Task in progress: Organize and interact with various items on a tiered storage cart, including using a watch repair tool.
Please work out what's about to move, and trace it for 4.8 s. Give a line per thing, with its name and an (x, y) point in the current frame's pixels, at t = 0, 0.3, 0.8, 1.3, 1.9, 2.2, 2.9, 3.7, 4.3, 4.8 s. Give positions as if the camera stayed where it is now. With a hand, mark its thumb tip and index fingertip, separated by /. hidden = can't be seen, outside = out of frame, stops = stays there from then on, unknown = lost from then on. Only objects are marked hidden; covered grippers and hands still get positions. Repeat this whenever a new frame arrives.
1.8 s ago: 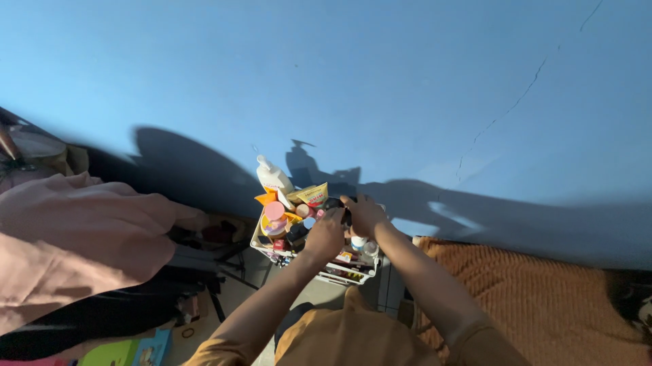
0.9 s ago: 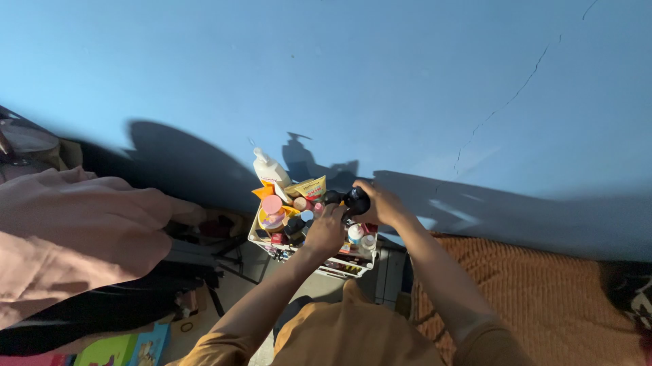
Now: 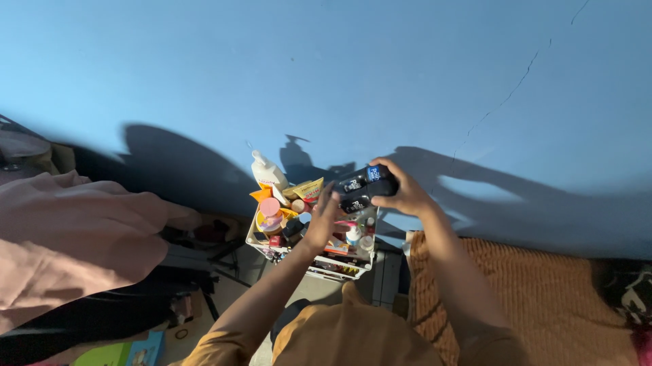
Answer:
black roll-on deodorant bottle: (361, 179) (363, 182) (358, 203) (344, 196) (342, 192) (337, 186) (338, 192) (349, 200) stops
pair of black deodorant bottles: (369, 195) (372, 201) (376, 203) (366, 210) (359, 211) (373, 204) (364, 198) (361, 194) stops
left hand: (340, 197)/(331, 184) (342, 192)/(353, 190) (357, 206)/(362, 196) (354, 208)/(359, 199) (347, 212)/(356, 204) (343, 203)/(344, 196) (346, 202)/(337, 188) (352, 214)/(344, 193) (350, 214)/(339, 192) (351, 215)/(337, 195)
right hand: (370, 203)/(372, 164) (383, 191)/(366, 168) (356, 192)/(356, 170) (335, 178)/(360, 173) (352, 178)/(359, 176) (372, 192)/(386, 177) (356, 195)/(356, 182) (362, 203)/(354, 188) (373, 213)/(375, 215) (366, 220)/(378, 218)

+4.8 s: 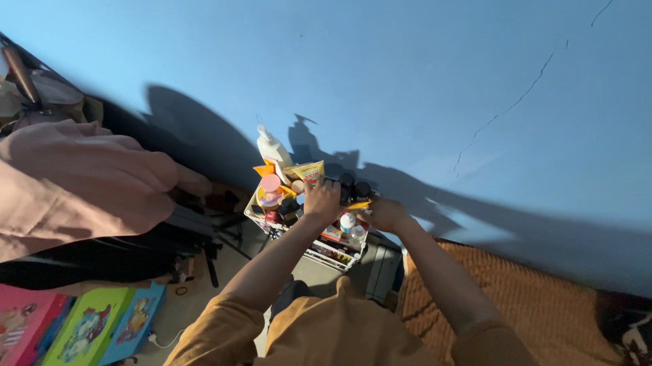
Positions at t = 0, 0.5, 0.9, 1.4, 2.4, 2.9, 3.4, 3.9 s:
small orange tube: (359, 205) (364, 200) (372, 200) stops
left hand: (346, 209)/(335, 188) (344, 212)/(337, 195) (339, 209)/(337, 204) (330, 231)/(335, 230) (342, 217)/(344, 208) (363, 205)/(360, 195) (358, 209)/(357, 205) (336, 210)/(335, 202)
right hand: (359, 217)/(372, 217) (369, 201)/(375, 198) (375, 197)/(377, 192) (370, 217)/(365, 208) (375, 217)/(375, 204) (368, 223)/(372, 213) (381, 225)/(383, 213) (350, 242)/(350, 229)

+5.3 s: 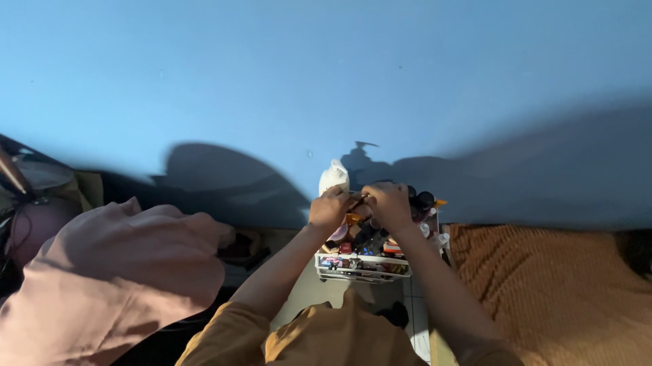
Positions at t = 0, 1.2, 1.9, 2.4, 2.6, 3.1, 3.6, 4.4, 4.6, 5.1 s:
keys on pink braided loop: hidden hidden (330, 258) (330, 258) (330, 258) (330, 258) (340, 274) (378, 283) (380, 281) (344, 271)
left hand: (349, 203)/(348, 200) (335, 257)/(330, 238) (359, 331)/(348, 307) outside outside (352, 325)/(346, 304) (339, 283)/(336, 278) (358, 287)/(355, 281) (359, 281)/(358, 281) (340, 282)/(341, 278)
right hand: (368, 199)/(366, 194) (344, 261)/(342, 242) outside/(415, 360) outside outside (378, 331)/(376, 319) (364, 284)/(370, 274) (376, 292)/(374, 288) (377, 290)/(375, 286) (344, 284)/(352, 280)

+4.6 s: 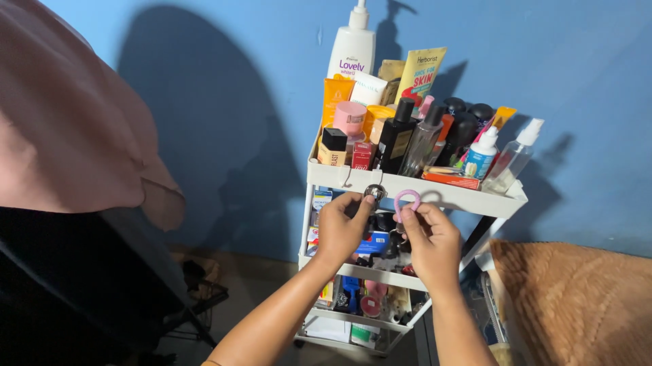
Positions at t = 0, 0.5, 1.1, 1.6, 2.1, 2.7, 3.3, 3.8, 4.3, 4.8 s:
keys on pink braided loop: (404, 212) (344, 198) (342, 214) stops
flat blue box: (373, 243) (372, 245) (372, 246) (370, 242) (368, 246) (381, 258) (368, 259) stops
blue watch tool body: (350, 288) (350, 288) (350, 288) (350, 288) (350, 288) (350, 288) (350, 288) (361, 279) (368, 283) (349, 293)
blue screw handle with metal pin: hidden hidden hidden (364, 304) (364, 304) hidden hidden (362, 293) (378, 300) (370, 314)
left hand: (372, 199)/(369, 207) (339, 192)/(341, 193) (369, 269)/(368, 263) (359, 245)/(352, 234) (353, 221)/(346, 217) (378, 264)/(363, 244) (354, 316)/(353, 305) (364, 297)/(351, 282) (353, 274)/(362, 273) (323, 273)/(350, 279)
right hand: (405, 212)/(400, 210) (346, 200)/(361, 196) (384, 254)/(386, 235) (380, 253)/(384, 232) (386, 248)/(382, 238) (398, 246)/(398, 242) (385, 312)/(385, 308) (363, 296)/(365, 290) (380, 293)/(369, 293) (364, 320)/(371, 308)

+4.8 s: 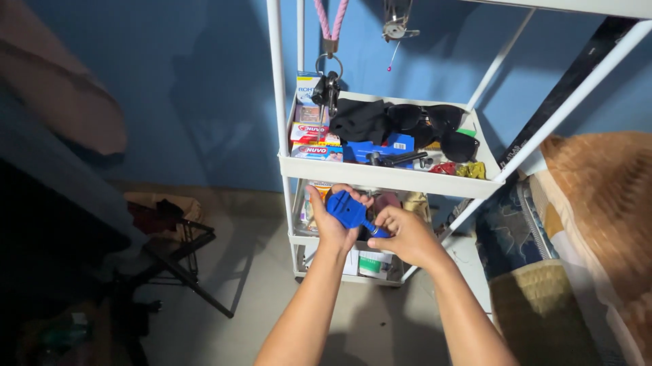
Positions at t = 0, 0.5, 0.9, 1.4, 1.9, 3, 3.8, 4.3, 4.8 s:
blue watch tool body: (346, 209) (338, 217) (350, 229) (310, 192) (358, 214) (313, 196) (322, 193) (335, 202) (330, 205)
blue screw handle with metal pin: (379, 235) (412, 229) (447, 205) (439, 204) (423, 208) (454, 218) (446, 236) (431, 224) (424, 211)
left hand: (306, 188)/(346, 192) (329, 221)/(346, 182) (382, 276)/(351, 194) (283, 182)/(313, 160) (387, 202)/(378, 187) (288, 175)/(307, 165) (286, 176)/(316, 163) (321, 202)/(343, 170) (308, 214)/(329, 172)
right hand: (371, 244)/(379, 228) (407, 238)/(396, 229) (428, 219)/(437, 199) (453, 202)/(435, 182) (400, 220)/(410, 197) (425, 212)/(423, 199) (424, 222)/(423, 210) (417, 242)/(437, 187) (422, 223)/(433, 205)

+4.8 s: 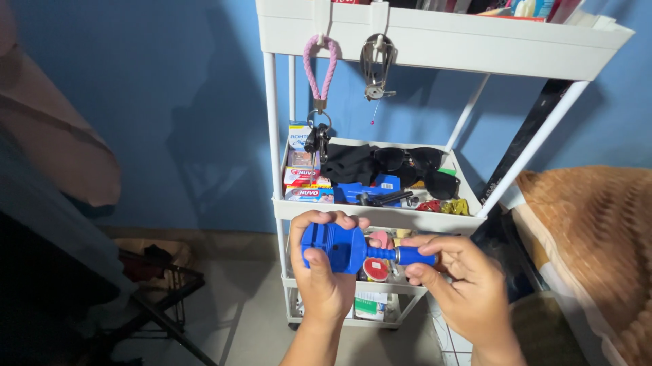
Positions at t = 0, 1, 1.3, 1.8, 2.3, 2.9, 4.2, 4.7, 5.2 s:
blue watch tool body: (333, 248) (342, 262) (358, 251) (312, 204) (329, 211) (319, 217) (347, 230) stops
blue screw handle with metal pin: (416, 256) (425, 267) (432, 260) (471, 246) (442, 256) (452, 252) (417, 261) (413, 254) (411, 252)
left hand: (309, 258)/(327, 219) (333, 276)/(340, 234) (378, 281)/(353, 217) (289, 203)/(319, 189) (310, 214)/(332, 186) (313, 229)/(304, 186) (350, 250)/(336, 193) stops
right hand: (415, 268)/(424, 250) (422, 274)/(425, 253) (426, 272)/(415, 252) (462, 248)/(471, 229) (430, 262)/(444, 240) (440, 254)/(455, 236) (432, 237)/(407, 250) (424, 249)/(411, 254) (418, 263)/(409, 243)

